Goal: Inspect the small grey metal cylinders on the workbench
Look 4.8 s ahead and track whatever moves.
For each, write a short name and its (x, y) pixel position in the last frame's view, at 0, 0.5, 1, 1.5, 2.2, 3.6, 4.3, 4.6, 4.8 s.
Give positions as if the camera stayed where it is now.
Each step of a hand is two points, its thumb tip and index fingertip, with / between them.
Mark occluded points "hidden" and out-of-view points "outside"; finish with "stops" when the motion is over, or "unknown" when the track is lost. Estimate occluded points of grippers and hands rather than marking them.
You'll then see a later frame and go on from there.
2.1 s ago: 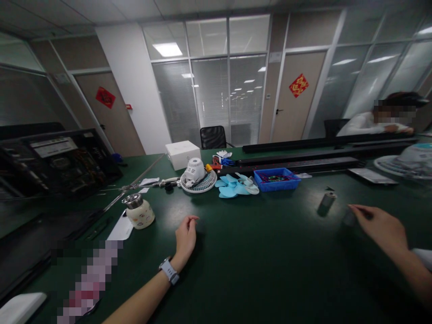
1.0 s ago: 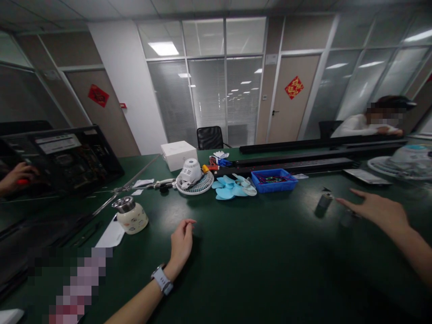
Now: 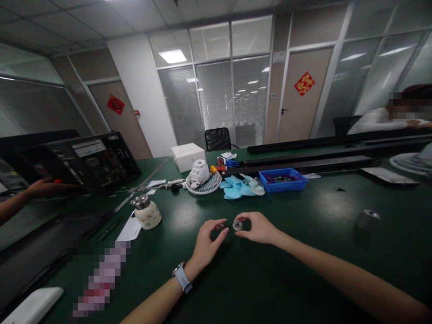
small grey metal cylinder: (238, 225) (234, 228) (235, 229) (300, 202) (324, 201) stops
left hand: (226, 229)/(226, 220) (230, 223)/(232, 220) (220, 230)/(221, 227) (216, 224)/(218, 221) (211, 223)/(213, 221) stops
right hand: (237, 233)/(234, 224) (231, 236)/(232, 226) (233, 239)/(233, 226) (295, 206)/(297, 199) (223, 232)/(218, 222) (336, 190)/(337, 190) (329, 190)/(328, 191) (329, 191)/(328, 193) (332, 191)/(333, 189)

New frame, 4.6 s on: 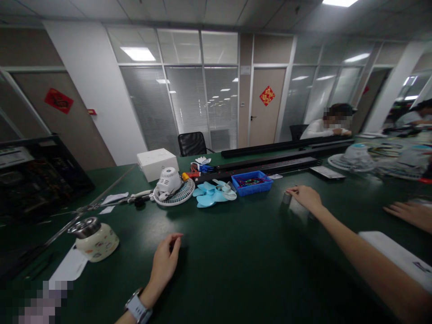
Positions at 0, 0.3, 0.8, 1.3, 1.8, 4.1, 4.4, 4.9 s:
small grey metal cylinder: hidden hidden (318, 209) (255, 225) (210, 248) (292, 210) stops
left hand: (180, 238)/(182, 236) (180, 238)/(182, 236) (181, 239)/(184, 237) (189, 243)/(192, 237) (207, 244)/(210, 240) unknown
right hand: (289, 190)/(289, 191) (291, 190)/(292, 188) (309, 212)/(313, 203) (252, 233)/(248, 219) (203, 263)/(202, 248) (287, 210)/(300, 195) (221, 248)/(213, 230) (190, 263)/(183, 254)

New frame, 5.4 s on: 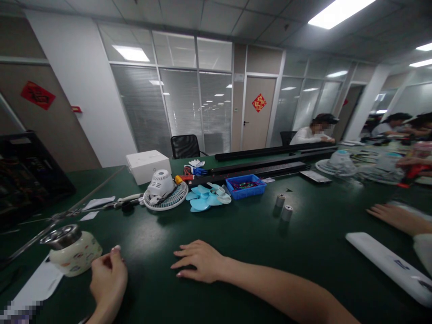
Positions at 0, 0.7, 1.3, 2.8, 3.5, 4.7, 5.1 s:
small grey metal cylinder: (279, 202) (279, 202) (279, 202) (279, 202) (281, 199) (219, 241) (215, 239)
pink earbud: (117, 248) (129, 251) hidden (132, 249) (134, 249) (132, 252) (132, 252)
left hand: (121, 245)/(120, 255) (129, 247)/(125, 257) (132, 251)/(126, 257) (134, 246)/(128, 255) (132, 252)/(125, 253) (213, 240)/(209, 225) (207, 230)/(199, 228)
right hand: (179, 280)/(171, 267) (216, 238)/(209, 234) (289, 204)/(286, 203) (287, 205)/(286, 206) (279, 198)/(279, 194) (215, 250)/(211, 228) (214, 250)/(211, 229)

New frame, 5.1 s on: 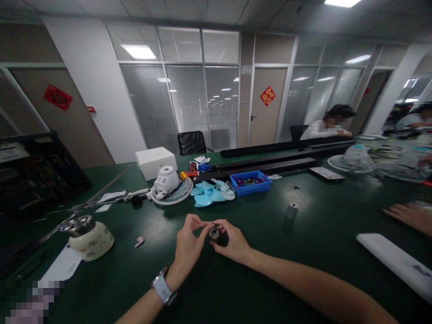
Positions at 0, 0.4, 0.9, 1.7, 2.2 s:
small grey metal cylinder: (215, 234) (215, 235) (261, 204) (276, 200) (276, 200)
left hand: (208, 225)/(200, 222) (190, 243)/(184, 241) (184, 238)/(182, 236) (172, 241)/(170, 241) (176, 238)/(173, 240)
right hand: (214, 244)/(212, 224) (213, 244)/(210, 229) (259, 208)/(258, 201) (187, 249)/(183, 248) (284, 189)/(278, 182)

